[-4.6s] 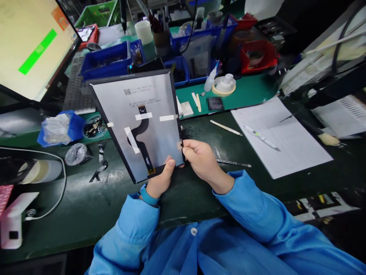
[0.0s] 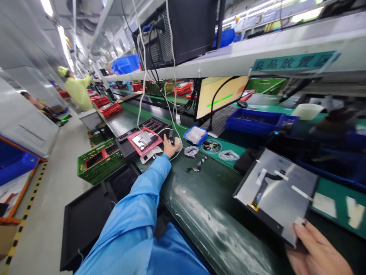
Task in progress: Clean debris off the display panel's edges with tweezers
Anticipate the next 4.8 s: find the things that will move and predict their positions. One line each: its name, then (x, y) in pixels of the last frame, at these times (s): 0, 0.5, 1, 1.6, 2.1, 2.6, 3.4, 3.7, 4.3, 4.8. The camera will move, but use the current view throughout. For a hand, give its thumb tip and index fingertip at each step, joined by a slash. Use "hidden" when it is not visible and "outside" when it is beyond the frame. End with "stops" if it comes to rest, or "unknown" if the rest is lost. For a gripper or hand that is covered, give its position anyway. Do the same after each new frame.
silver display panel with black flex cable: (277, 192) (277, 192) (296, 194) (294, 191) (277, 182) (272, 181) (270, 178) (271, 176) (271, 178) (275, 177)
right hand: (291, 223)/(292, 215) (296, 222)/(292, 213) (325, 228)/(303, 214) (323, 230)/(303, 213) (307, 225)/(288, 204) (295, 222)/(280, 212) (292, 227)/(285, 226) stops

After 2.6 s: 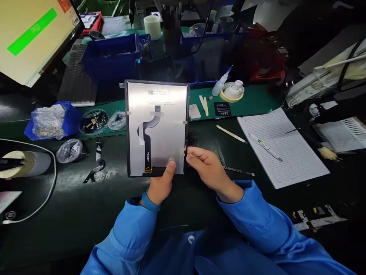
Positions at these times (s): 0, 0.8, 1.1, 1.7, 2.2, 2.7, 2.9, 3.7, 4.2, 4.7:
silver display panel with black flex cable: (157, 128) (154, 126) (154, 123) (155, 125) (157, 122) (156, 124) (158, 127) (149, 129) (144, 126) (144, 131)
dark metal tweezers: (238, 171) (238, 171) (238, 171) (238, 171) (238, 171) (238, 171) (238, 171) (226, 168) (197, 152) (188, 154)
left hand: (173, 162)/(171, 154) (178, 166)/(176, 159) (178, 167)/(177, 160) (178, 165)/(177, 160) (178, 165)/(176, 160) (176, 163)/(175, 156) (172, 161)/(171, 151) (161, 158)/(157, 142) (159, 159)/(158, 144) (160, 156)/(170, 157)
right hand: (185, 155)/(175, 155) (187, 157)/(183, 161) (187, 159)/(181, 160) (187, 156)/(183, 160) (187, 158)/(182, 160) (186, 159)/(177, 156) (185, 159)/(176, 154) (215, 168)/(217, 168) (193, 150)/(186, 146) (191, 157)/(181, 151)

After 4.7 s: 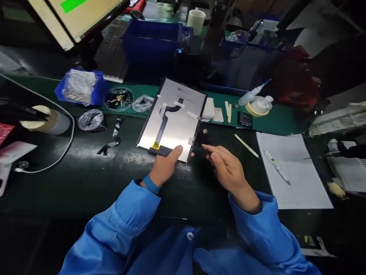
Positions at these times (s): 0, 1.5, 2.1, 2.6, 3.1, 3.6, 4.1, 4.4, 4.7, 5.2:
silver display panel with black flex cable: (173, 119) (180, 115) (180, 115) (181, 117) (182, 118) stops
dark metal tweezers: (206, 152) (211, 155) (211, 155) (210, 156) (209, 157) (210, 157) stops
left hand: (182, 146)/(190, 151) (189, 152)/(192, 152) (190, 151)/(193, 153) (190, 150)/(193, 152) (191, 151)/(193, 153) (192, 151)/(195, 154) (190, 151)/(194, 155) (190, 151)/(193, 154) (191, 152)/(195, 156) (193, 153)/(195, 155)
right hand: (211, 155)/(202, 148) (207, 156)/(201, 153) (207, 156)/(201, 153) (206, 158)/(200, 153) (208, 158)/(200, 154) (206, 159)/(199, 154) stops

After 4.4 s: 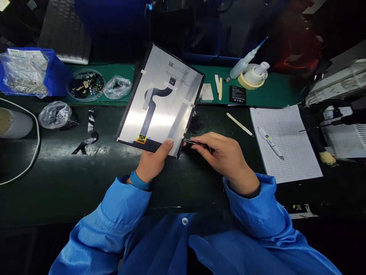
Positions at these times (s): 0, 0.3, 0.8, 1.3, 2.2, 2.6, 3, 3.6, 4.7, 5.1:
silver display panel with black flex cable: (161, 102) (162, 102) (163, 101) (163, 100) (165, 100) (165, 101) (166, 101) (167, 102) stops

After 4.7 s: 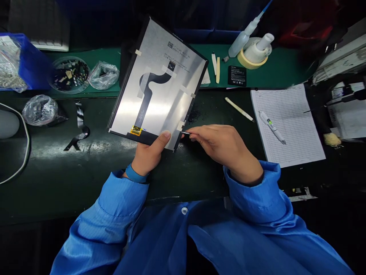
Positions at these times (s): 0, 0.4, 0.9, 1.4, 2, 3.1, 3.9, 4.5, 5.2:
left hand: (170, 132)/(173, 133) (170, 132)/(173, 132) (166, 131)/(167, 126) (169, 131)/(173, 132) (169, 130)/(174, 131) (170, 132)/(171, 128) (168, 132)/(169, 127) (170, 132)/(173, 130) (171, 133)/(173, 130)

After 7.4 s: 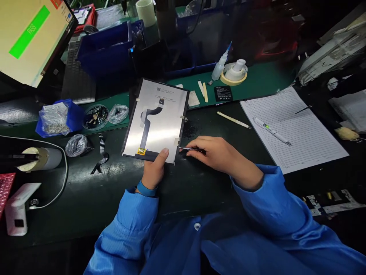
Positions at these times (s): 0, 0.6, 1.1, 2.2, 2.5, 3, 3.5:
dark metal tweezers: (193, 149) (192, 148) (198, 143) (200, 144) (193, 152) (194, 154) (200, 148)
left hand: (167, 149)/(171, 146) (167, 149)/(171, 146) (165, 148)/(169, 142) (162, 149)/(158, 135) (163, 150)/(158, 135) (167, 153)/(165, 142) (171, 154)/(169, 144)
right hand: (188, 152)/(184, 149) (190, 150)/(184, 149) (192, 145)/(190, 142) (187, 142)/(190, 149) (178, 156)/(181, 157) (181, 157)/(185, 163) (191, 148)/(190, 154)

